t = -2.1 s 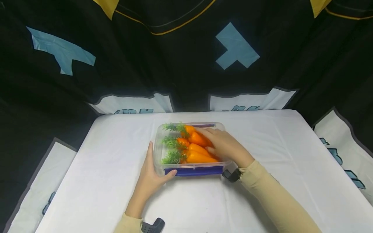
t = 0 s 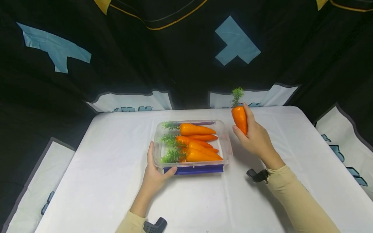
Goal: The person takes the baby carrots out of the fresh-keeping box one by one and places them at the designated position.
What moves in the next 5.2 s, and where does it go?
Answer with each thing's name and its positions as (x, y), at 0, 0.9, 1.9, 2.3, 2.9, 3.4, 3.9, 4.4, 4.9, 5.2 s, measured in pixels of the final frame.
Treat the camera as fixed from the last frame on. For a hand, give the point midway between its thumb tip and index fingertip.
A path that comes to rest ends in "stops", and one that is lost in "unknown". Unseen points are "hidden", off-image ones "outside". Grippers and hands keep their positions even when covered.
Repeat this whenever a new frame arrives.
orange toy carrot with green top: (241, 121) (241, 128) (239, 128) (238, 129) (237, 130) (238, 131) (241, 133) stops
right hand: (234, 115) (236, 122) (233, 123) (232, 124) (231, 125) (230, 124) (219, 120) (193, 142) (187, 151) (185, 153)

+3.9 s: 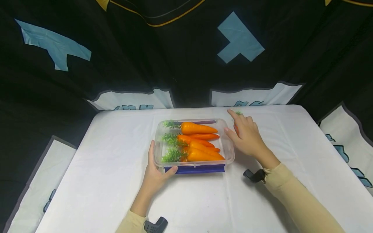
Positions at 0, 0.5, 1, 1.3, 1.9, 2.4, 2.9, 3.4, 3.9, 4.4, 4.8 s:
orange toy carrot with green top: (203, 155) (203, 155) (203, 155) (203, 155) (199, 156) (197, 154) (196, 149) (199, 144) (209, 136) (235, 126) (255, 125)
right hand: (221, 119) (195, 141) (188, 151) (186, 153) (186, 155) (185, 153) (184, 146) (188, 138) (196, 130) (222, 120) (244, 117)

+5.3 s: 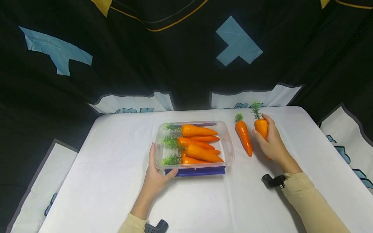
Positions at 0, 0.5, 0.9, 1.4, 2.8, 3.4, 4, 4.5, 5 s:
orange toy carrot with green top: (263, 130) (260, 132) (258, 131) (257, 130) (258, 130) (261, 137) stops
right hand: (252, 122) (250, 123) (248, 122) (249, 122) (248, 118) (216, 123) (191, 145) (189, 150) (187, 151)

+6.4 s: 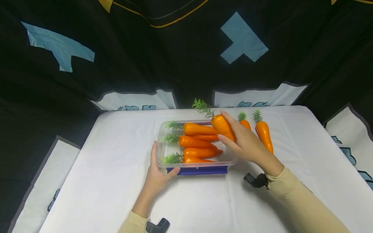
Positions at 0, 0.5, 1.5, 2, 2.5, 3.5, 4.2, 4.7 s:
orange toy carrot with green top: (224, 128) (262, 129) (286, 132) (282, 132) (280, 132) hidden (277, 139) (277, 139)
right hand: (215, 124) (254, 124) (280, 125) (275, 126) (274, 126) (246, 118) (195, 131) (190, 131)

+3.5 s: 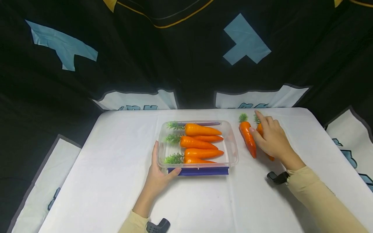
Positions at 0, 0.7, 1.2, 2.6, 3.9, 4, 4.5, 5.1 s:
orange toy carrot with green top: (201, 130) (201, 130) (196, 131) (195, 131) (225, 116) (230, 115) (258, 122) (265, 133)
right hand: (247, 119) (197, 131) (191, 131) (195, 130) (219, 113) (225, 112) (252, 117) (259, 126)

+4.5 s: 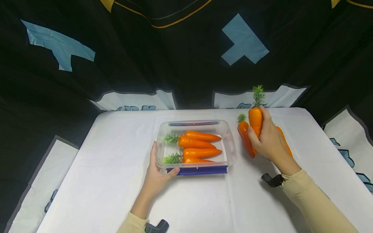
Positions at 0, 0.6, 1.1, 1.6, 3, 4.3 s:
orange toy carrot with green top: (256, 122) (263, 133) (259, 136) (256, 135) (252, 134) (256, 141)
right hand: (250, 117) (258, 126) (254, 129) (250, 128) (243, 126) (186, 139)

